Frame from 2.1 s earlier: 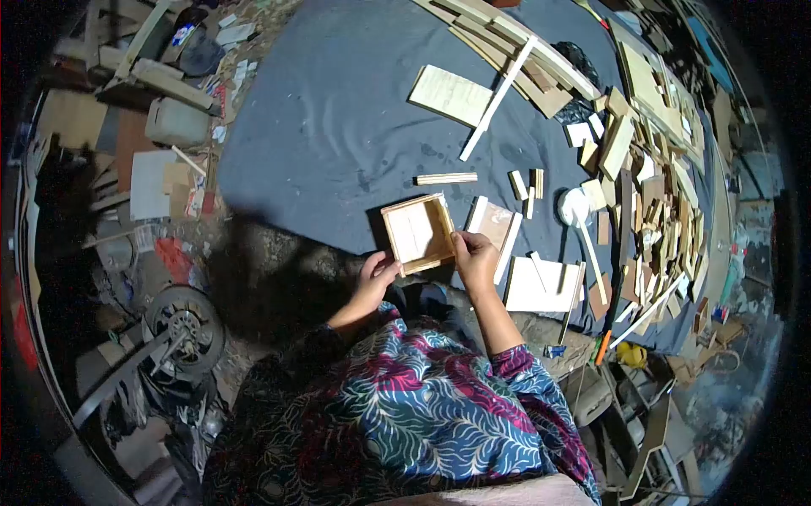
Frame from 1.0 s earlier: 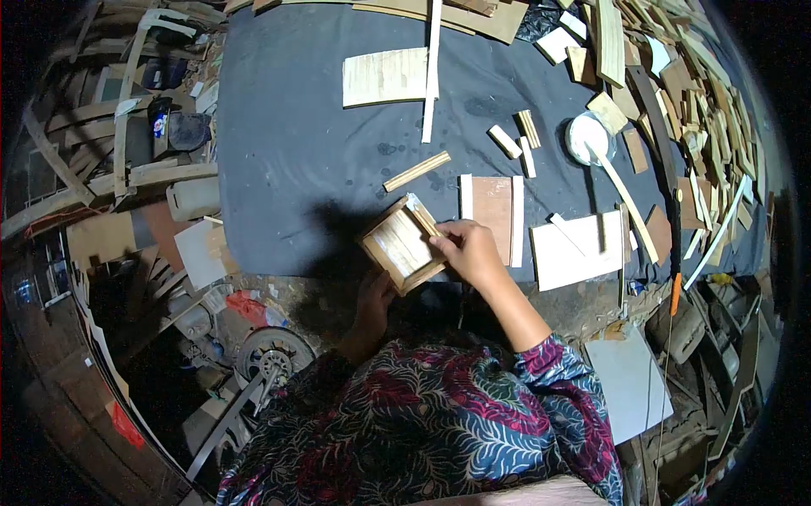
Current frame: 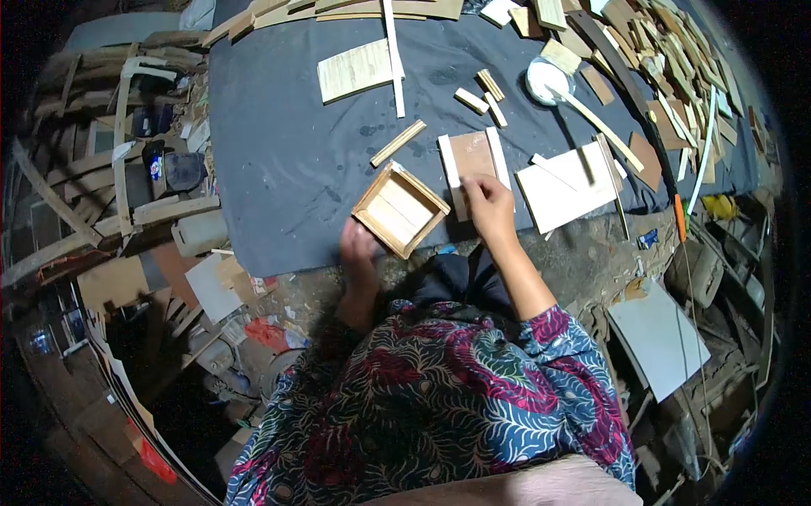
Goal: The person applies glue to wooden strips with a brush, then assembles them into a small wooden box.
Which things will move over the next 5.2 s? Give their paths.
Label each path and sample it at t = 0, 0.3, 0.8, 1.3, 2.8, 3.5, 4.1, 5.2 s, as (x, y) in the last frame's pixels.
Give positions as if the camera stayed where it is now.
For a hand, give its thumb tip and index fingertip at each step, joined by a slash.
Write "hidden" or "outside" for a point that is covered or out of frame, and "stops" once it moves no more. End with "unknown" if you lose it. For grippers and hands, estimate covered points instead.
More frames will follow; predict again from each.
left hand: (364, 229)/(371, 216) (336, 175)/(360, 183) (350, 206)/(363, 210) (414, 218)/(407, 212) (436, 222)/(431, 220) (438, 225)/(434, 217) (440, 226)/(434, 217) (403, 259)/(408, 250)
right hand: (468, 180)/(463, 187) (453, 243)/(448, 229) (445, 240)/(439, 224) (444, 238)/(445, 223) (440, 242)/(439, 224) (434, 268)/(462, 214) (431, 265)/(459, 196) (438, 192)/(446, 193)

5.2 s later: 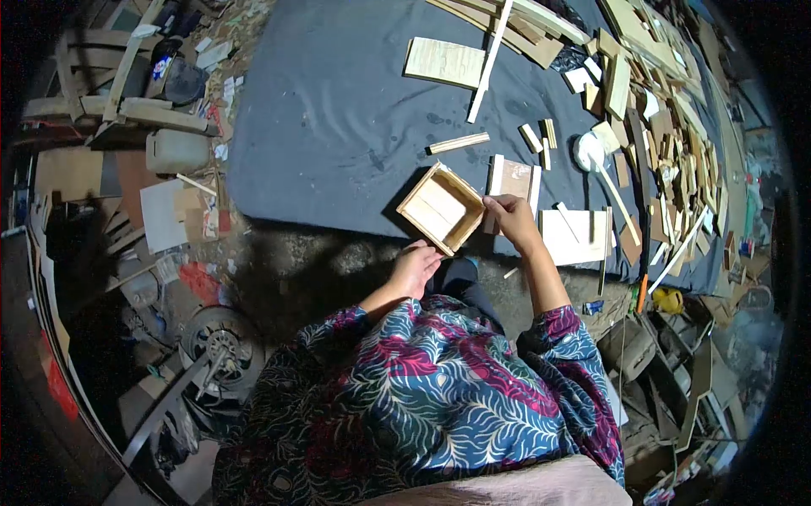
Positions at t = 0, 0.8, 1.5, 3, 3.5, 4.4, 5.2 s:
small open wooden box: (441, 209) (440, 208) (441, 209) (440, 197) (450, 193) (449, 195) (456, 193)
flat wooden glue stick: (617, 200) (617, 200) (617, 200) (617, 200) (617, 200) (625, 200) (508, 307)
left hand: (431, 247)/(435, 240) (435, 250)/(437, 241) (434, 250)/(436, 243) (424, 217)/(444, 232) (430, 206)/(455, 224) (435, 213)/(460, 228) (453, 211)/(467, 226)
right hand: (486, 200)/(487, 203) (486, 200)/(485, 199) (484, 202)/(485, 205) (508, 185)/(504, 182) (457, 252)/(478, 233) (633, 194)/(626, 189) (513, 305)/(517, 300)

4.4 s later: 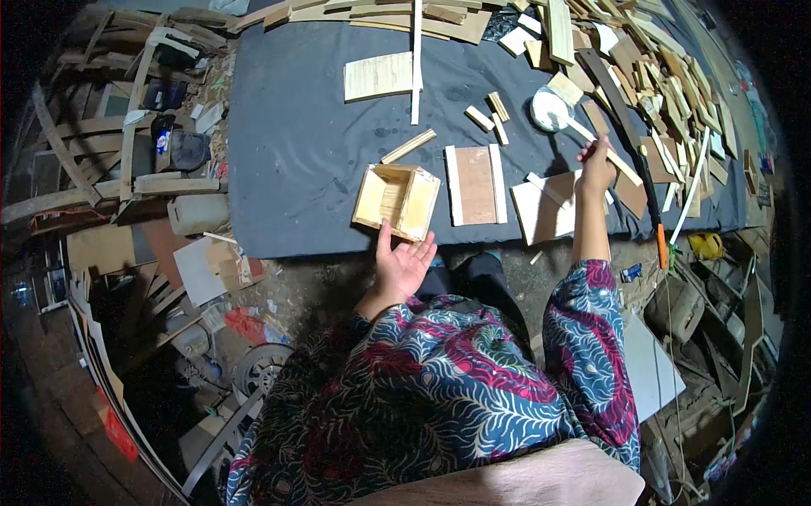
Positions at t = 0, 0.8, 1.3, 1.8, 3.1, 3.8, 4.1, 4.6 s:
flat wooden glue stick: (602, 148) (468, 296) (487, 288) (493, 276) (536, 216) (433, 198) (420, 192) (449, 189)
left hand: (382, 222)/(421, 228) (397, 215)/(429, 225) (401, 213)/(430, 222) (409, 212)/(434, 220) (422, 219)/(438, 222) (421, 226)/(433, 220) (425, 231)/(436, 226) (426, 225)/(436, 230)
right hand: (602, 138)/(594, 135) (463, 293)/(462, 287) (482, 281)/(481, 276) (489, 266)/(486, 263) (560, 207)/(544, 209) (424, 195)/(425, 187) (405, 191)/(405, 185) (430, 186)/(427, 183)

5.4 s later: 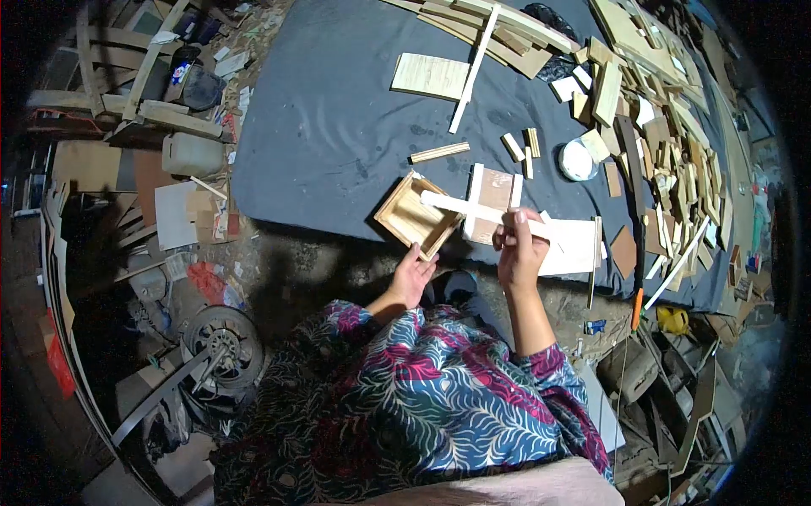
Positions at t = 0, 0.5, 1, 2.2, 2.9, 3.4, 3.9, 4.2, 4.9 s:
flat wooden glue stick: (488, 214) (454, 222) (429, 230) (430, 207) (428, 214) (452, 213) (451, 205) (441, 196) (442, 195)
left hand: (413, 243)/(427, 243) (404, 255)/(416, 251) (403, 259)/(414, 252) (408, 255)/(411, 251) (413, 258)/(418, 253) (406, 259)/(415, 252) (407, 258)/(411, 248) stops
right hand: (521, 215)/(513, 210) (442, 216)/(440, 215) (415, 232)/(415, 226) (428, 202)/(426, 200) (425, 211)/(425, 208) (449, 207)/(446, 212) (444, 201)/(442, 201) (435, 194)/(434, 193) (433, 196)/(435, 199)

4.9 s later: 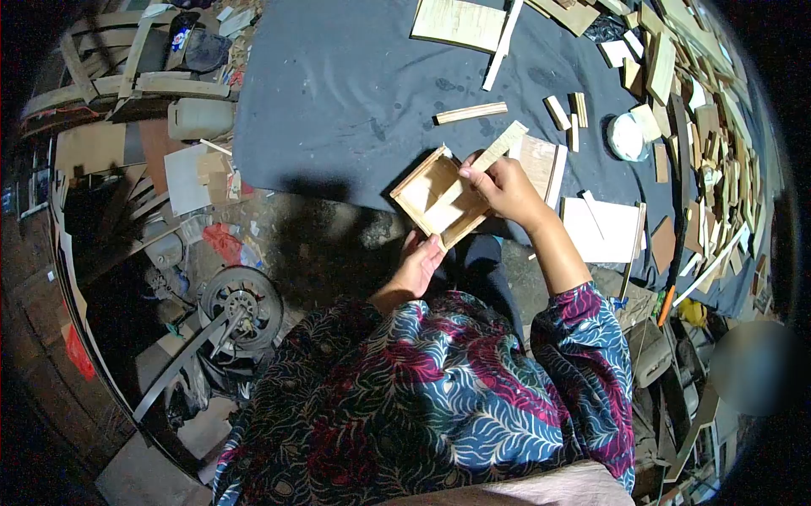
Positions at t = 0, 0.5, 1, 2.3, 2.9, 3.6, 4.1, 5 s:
flat wooden glue stick: (476, 170) (477, 173) (458, 192) (458, 277) (459, 276) (470, 225) (488, 187) (465, 269)
right hand: (465, 171)/(467, 172) (463, 178)/(472, 181) (440, 199)/(455, 205) (450, 274)/(448, 260) (450, 272)/(450, 262) (457, 239)/(463, 228) (473, 187)/(481, 192) (454, 270)/(456, 256)

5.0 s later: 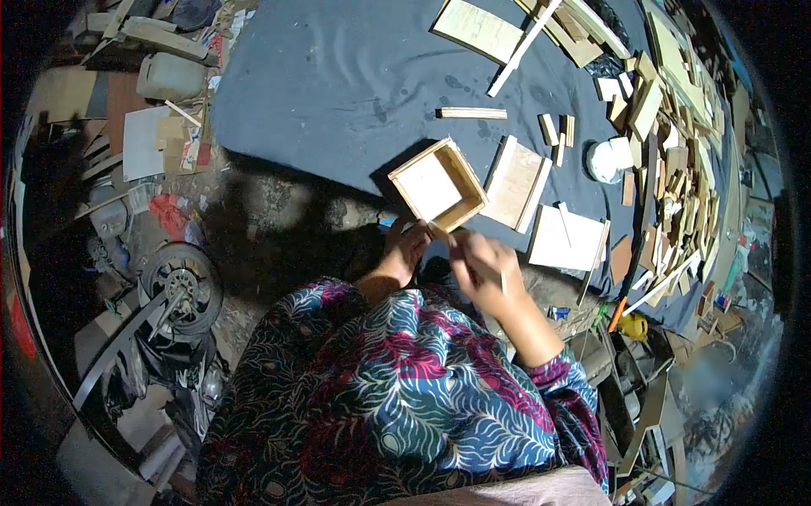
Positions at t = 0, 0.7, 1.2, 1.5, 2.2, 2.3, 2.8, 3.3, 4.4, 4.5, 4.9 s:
small open wooden box: (437, 187) (432, 182) (434, 186) (437, 184) (448, 176) (450, 176) (453, 172) (454, 174) (448, 176) (452, 175) (443, 181)
flat wooden glue stick: (469, 256) (641, 200) (624, 207) (624, 201) (456, 162) (448, 163) (445, 175) (438, 171) (437, 171) (425, 182) (437, 160)
left hand: (424, 230)/(424, 220) (413, 216)/(422, 210) (429, 218)/(419, 206) (438, 212)/(410, 202) (458, 211)/(426, 202) (459, 210)/(428, 201) (467, 204)/(432, 195) (471, 204)/(433, 194) (451, 208)/(428, 200) (451, 206)/(434, 195) (421, 217)/(427, 202)
right hand: (457, 256)/(462, 242) (647, 195)/(641, 193) (632, 221)/(630, 225) (636, 198)/(625, 197) (448, 156)/(445, 155) (440, 158)/(436, 159) (428, 182)/(430, 174) (445, 175)/(441, 170) (438, 173)/(431, 166) (427, 181)/(424, 177) (436, 164)/(435, 157)

